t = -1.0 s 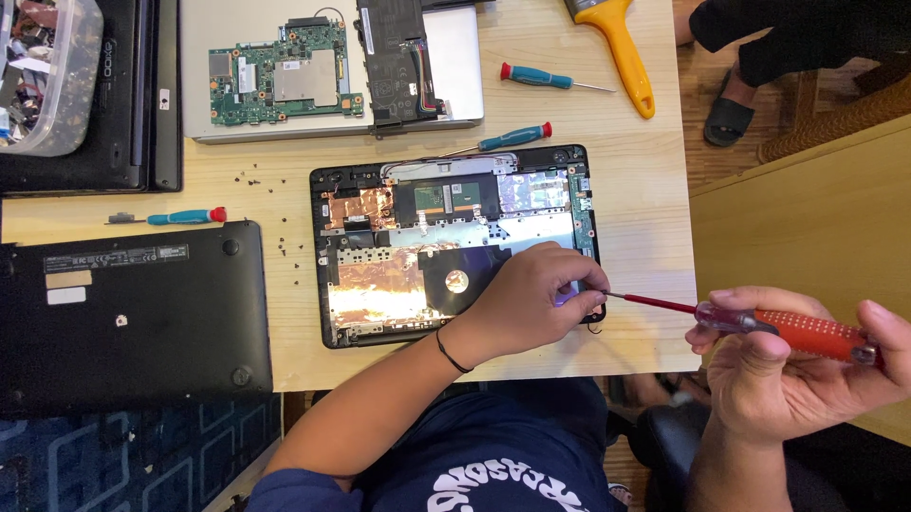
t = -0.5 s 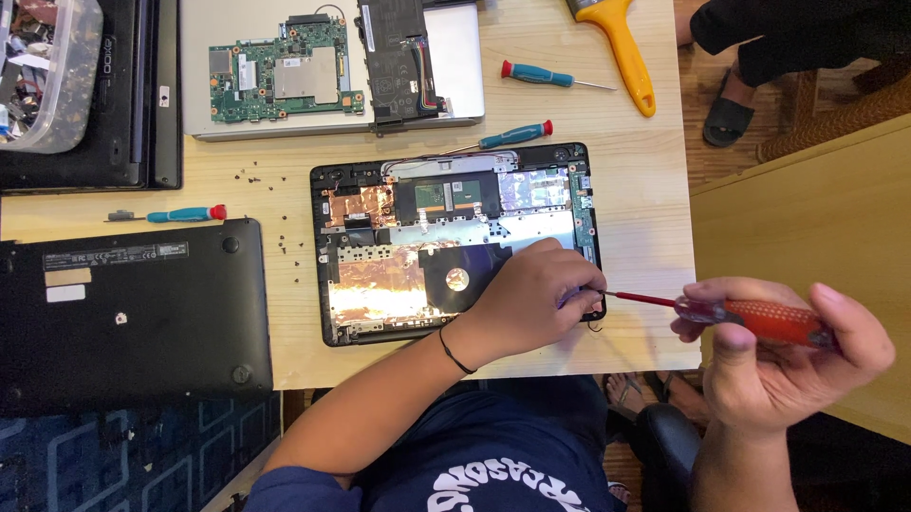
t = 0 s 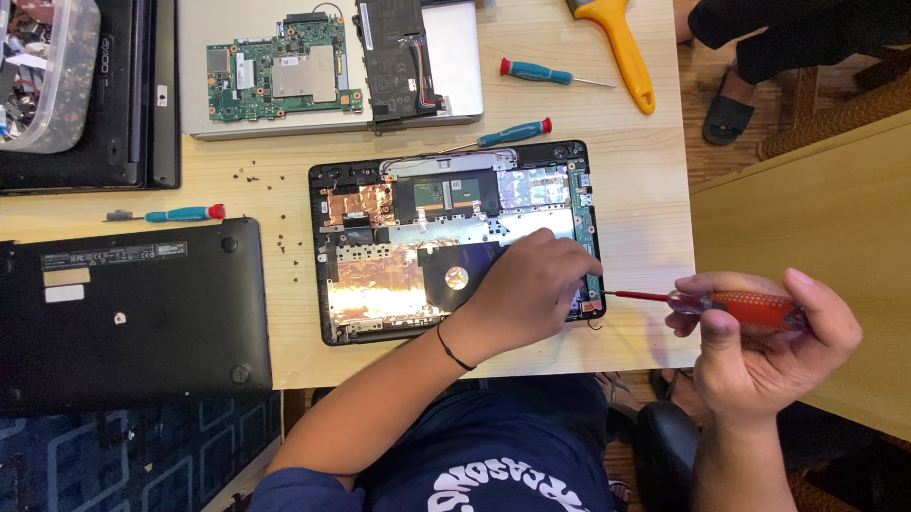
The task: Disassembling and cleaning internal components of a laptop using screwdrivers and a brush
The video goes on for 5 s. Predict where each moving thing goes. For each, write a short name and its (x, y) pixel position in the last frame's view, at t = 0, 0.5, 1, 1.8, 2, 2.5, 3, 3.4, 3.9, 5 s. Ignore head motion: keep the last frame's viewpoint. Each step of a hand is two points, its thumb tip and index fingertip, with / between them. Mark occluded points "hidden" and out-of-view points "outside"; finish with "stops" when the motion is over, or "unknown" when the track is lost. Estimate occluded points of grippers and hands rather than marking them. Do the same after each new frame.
large red-handled screwdriver: (712, 304) (692, 297) (687, 295) (656, 293) (653, 295) (633, 303) (640, 293) (636, 293) (640, 300) (651, 299)
left hand: (571, 282)/(595, 279) (557, 277)/(588, 277) (559, 273)/(586, 277) (643, 318)/(632, 282) (652, 321)/(643, 290) (635, 320)/(634, 291) (627, 304)/(634, 282) (633, 305)/(646, 282) (638, 321)/(650, 285) (650, 317)/(649, 283)
right hand: (717, 314)/(793, 287) (693, 305)/(760, 273) (689, 300)/(755, 268) (653, 310)/(690, 256) (642, 306)/(673, 269) (613, 329)/(638, 284) (649, 321)/(648, 282) (655, 325)/(648, 290) (639, 311)/(658, 288) (644, 318)/(660, 299)

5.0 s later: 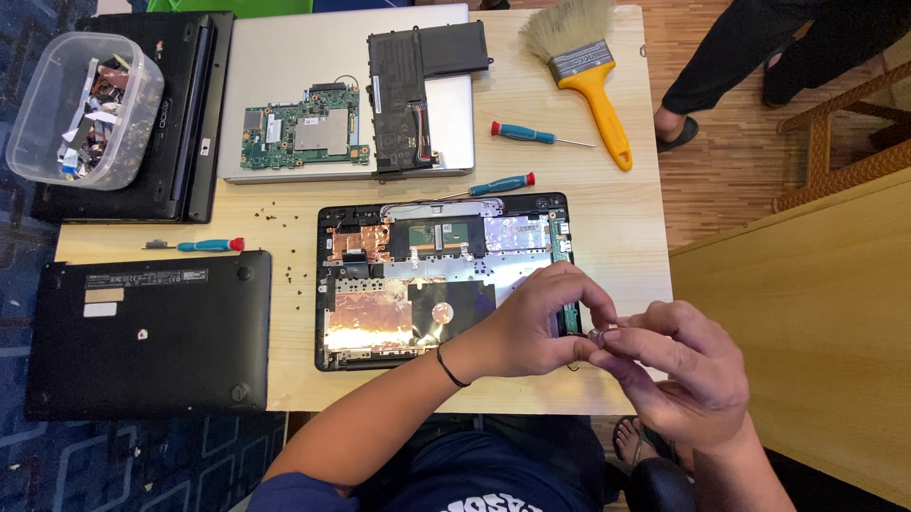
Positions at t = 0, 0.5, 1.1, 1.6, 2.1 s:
large red-handled screwdriver: (604, 336) (591, 333) (570, 316) (602, 333) (591, 341)
left hand: (609, 354)/(607, 322) (604, 350)/(601, 317) (590, 326)/(594, 313) (604, 349)/(619, 293) (559, 315)/(570, 286)
right hand: (599, 354)/(609, 335) (617, 337)/(600, 335) (601, 344)/(590, 332) (590, 342)/(618, 318) (596, 349)/(611, 332)

